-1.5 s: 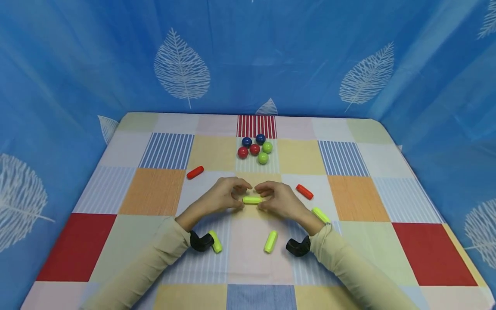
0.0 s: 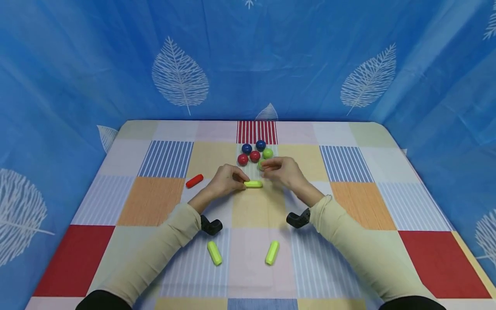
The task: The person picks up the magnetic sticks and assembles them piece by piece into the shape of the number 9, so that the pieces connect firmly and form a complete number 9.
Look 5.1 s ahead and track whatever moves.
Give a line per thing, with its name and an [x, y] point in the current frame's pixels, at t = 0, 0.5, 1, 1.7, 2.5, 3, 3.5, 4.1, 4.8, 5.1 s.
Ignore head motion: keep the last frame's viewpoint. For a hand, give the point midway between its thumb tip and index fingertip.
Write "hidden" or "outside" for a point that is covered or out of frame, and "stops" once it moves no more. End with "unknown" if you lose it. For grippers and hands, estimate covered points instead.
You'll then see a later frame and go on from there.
green magnetic ball: [267, 153] [268, 154] [276, 155] [273, 183] [267, 184] stops
red magnetic ball: [243, 159] [243, 159] [243, 159] [243, 159] [243, 159] [243, 159] [244, 159] [225, 182] [238, 184] [238, 184]
left hand: [249, 184] [249, 185] [248, 185] [249, 185] [249, 183] [243, 162] [246, 159] [227, 181] [241, 184] [240, 183]
right hand: [264, 169] [273, 149] [278, 153] [274, 181] [267, 182] stops

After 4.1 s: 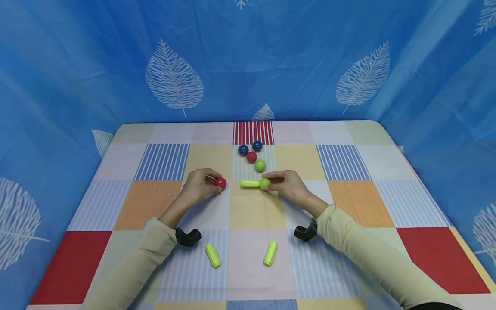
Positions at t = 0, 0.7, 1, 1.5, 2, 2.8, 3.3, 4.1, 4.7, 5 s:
red magnetic ball: [221, 183] [234, 185] stops
red magnetic stick: [190, 183] [190, 183] [190, 183] [190, 183] [193, 181] [226, 193] [233, 195] [235, 197] stops
left hand: [223, 183] [237, 185] [236, 184] [193, 175] [193, 183] [226, 197] [235, 200] [237, 202] [229, 154] [244, 145]

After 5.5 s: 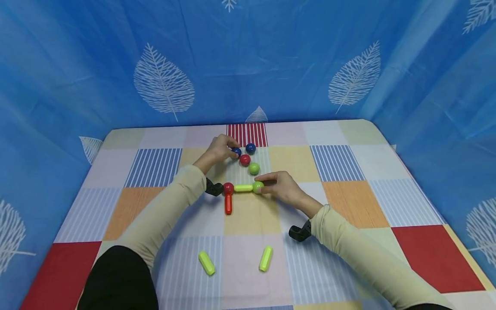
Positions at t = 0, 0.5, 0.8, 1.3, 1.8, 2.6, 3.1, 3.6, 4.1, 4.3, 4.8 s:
blue magnetic ball: [236, 152] [193, 180] [205, 211] [215, 216] [216, 218] [226, 217] [228, 217] stops
left hand: [239, 151] [196, 179] [207, 211] [218, 218] [218, 220] [228, 219] [231, 218] stops
right hand: [257, 185] [257, 185] [256, 185] [233, 200] [227, 205] [229, 200] [257, 186] [256, 185] [256, 185] [256, 185] [264, 234]

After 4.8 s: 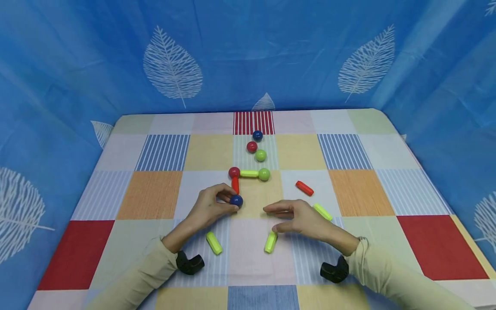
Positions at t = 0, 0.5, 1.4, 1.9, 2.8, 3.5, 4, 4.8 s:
lime green magnetic stick: [270, 242] [268, 237] [250, 201] stops
red magnetic stick: [305, 188] [305, 188] [305, 188] [305, 188] [295, 185] [270, 185] [262, 185] [260, 186]
right hand: [269, 219] [267, 235] [250, 201] [250, 200] [295, 186] [271, 183] [264, 185] [265, 145]

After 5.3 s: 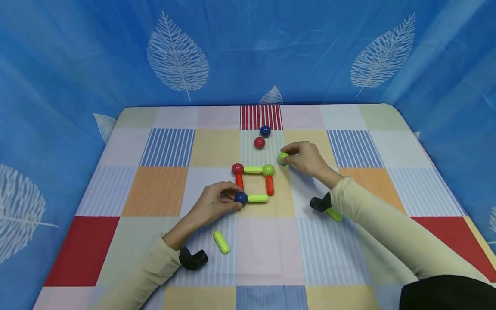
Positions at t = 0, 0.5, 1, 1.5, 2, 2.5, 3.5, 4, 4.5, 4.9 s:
green magnetic ball: [283, 158] [280, 201] [275, 202] stops
left hand: [243, 200] [244, 199] [243, 200] [243, 200] [243, 199] [253, 198] [274, 198] [270, 199] [247, 192] [242, 199]
right hand: [283, 156] [281, 199] [273, 201] [270, 166] [267, 168] [267, 167] [269, 166] [268, 166] [287, 165] [333, 198]

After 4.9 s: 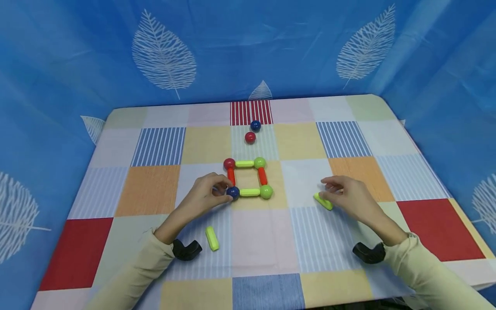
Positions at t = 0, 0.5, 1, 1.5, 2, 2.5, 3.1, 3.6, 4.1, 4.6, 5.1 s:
lime green magnetic stick: [323, 201] [300, 207] [272, 206] stops
red magnetic ball: [250, 137] [250, 137] [250, 137] [250, 137] [250, 137] [252, 138] [205, 167] [256, 232] [272, 223] stops
left hand: [234, 194] [235, 195] [235, 194] [235, 193] [236, 175] [257, 136] [209, 168] [261, 235] [277, 229] [271, 224] [219, 245]
right hand: [323, 188] [302, 205] [275, 205] [272, 206] [271, 162] [258, 162] stops

